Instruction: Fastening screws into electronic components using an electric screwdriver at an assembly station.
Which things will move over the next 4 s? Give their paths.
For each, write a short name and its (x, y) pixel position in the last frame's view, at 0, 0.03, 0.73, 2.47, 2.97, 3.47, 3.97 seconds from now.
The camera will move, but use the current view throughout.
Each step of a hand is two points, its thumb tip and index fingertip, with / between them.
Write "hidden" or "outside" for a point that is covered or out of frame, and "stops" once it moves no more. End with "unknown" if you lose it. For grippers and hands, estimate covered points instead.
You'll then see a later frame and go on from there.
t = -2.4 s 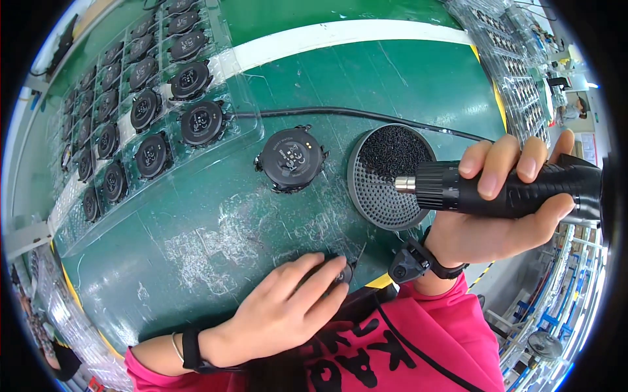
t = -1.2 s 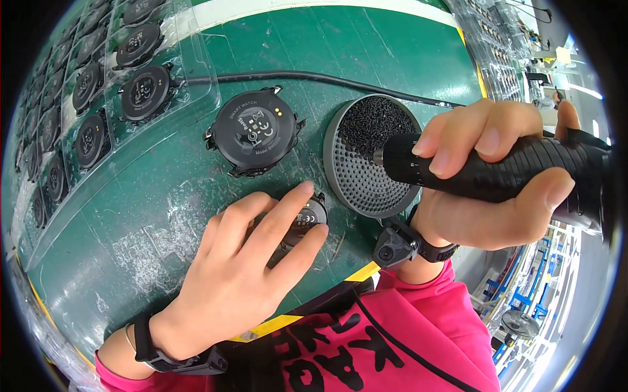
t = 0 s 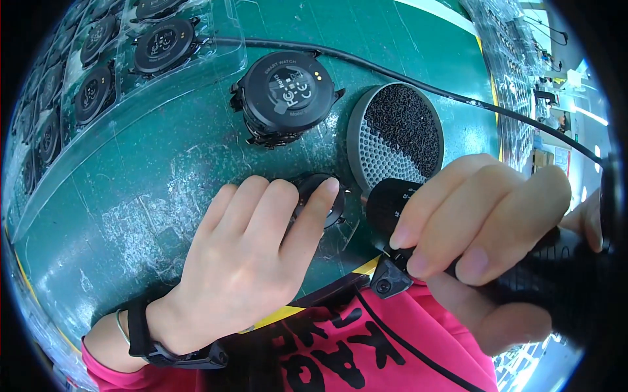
black electric screwdriver: (481, 245) (479, 243) (516, 163) (480, 239) (462, 252) (525, 179) (525, 177)
round black smartwatch case: (316, 201) (315, 200) (312, 200) (317, 195) (320, 192) (323, 190) (269, 79)
left hand: (294, 235)/(324, 186) (296, 235)/(325, 186) (297, 242)/(335, 207) (299, 234)/(327, 199) (302, 237)/(328, 194) (305, 237)/(349, 184) (241, 203)/(318, 141)

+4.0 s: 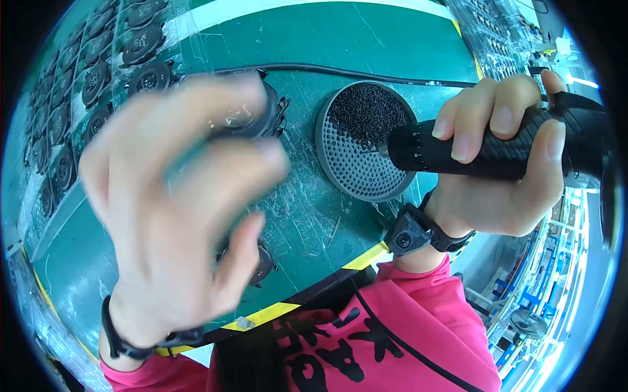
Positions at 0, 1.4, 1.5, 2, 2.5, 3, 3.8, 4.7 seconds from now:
black electric screwdriver: (496, 147) (433, 240) (430, 252) (433, 228) (472, 159) (472, 156) (435, 225) (479, 162)
round black smartwatch case: (249, 263) (301, 220) (300, 221) (301, 222) (307, 217) (314, 213) (308, 215) (296, 216)
left hand: (219, 205)/(261, 147) (294, 253)/(320, 221) (295, 253)/(320, 223) (293, 256)/(317, 227) (289, 256)/(317, 212) (289, 250)/(319, 209) (296, 249)/(320, 215) (287, 252)/(312, 211)
right hand: (562, 148)/(532, 51) (484, 378)/(566, 205) outside/(570, 237) (512, 353)/(559, 209) (574, 191)/(549, 86) (570, 193)/(554, 106) (507, 355)/(556, 181) (577, 199)/(568, 103)

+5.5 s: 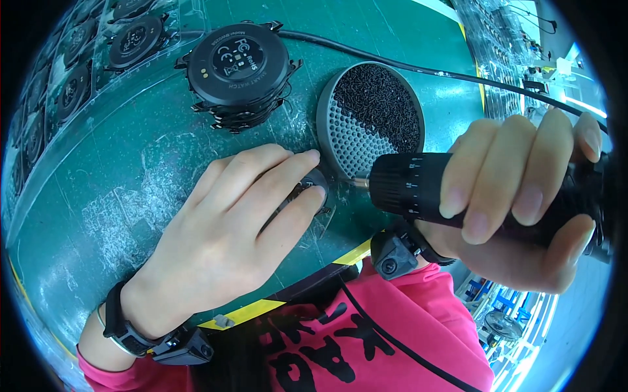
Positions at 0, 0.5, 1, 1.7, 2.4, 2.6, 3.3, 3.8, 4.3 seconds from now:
black electric screwdriver: (481, 191) (463, 239) (495, 169) (504, 139) (513, 174) (492, 195) (478, 211) (471, 242) (566, 167)
round black smartwatch case: (302, 192) (298, 197) (314, 185) (312, 184) (312, 182) (312, 182) (313, 181) (306, 185) (290, 196)
left hand: (277, 225)/(312, 193) (273, 231)/(303, 200) (293, 218)/(324, 187) (282, 221)/(321, 182) (280, 218)/(317, 176) (282, 216)/(316, 176) (282, 218)/(315, 174) (279, 220)/(307, 181) (271, 229)/(287, 198)
right hand: (574, 269)/(592, 146) (537, 344)/(598, 189) (585, 212)/(586, 130) (578, 161)/(563, 89) (589, 209)/(586, 135) (586, 241)/(590, 150) (525, 348)/(594, 196) (513, 357)/(594, 213) unknown

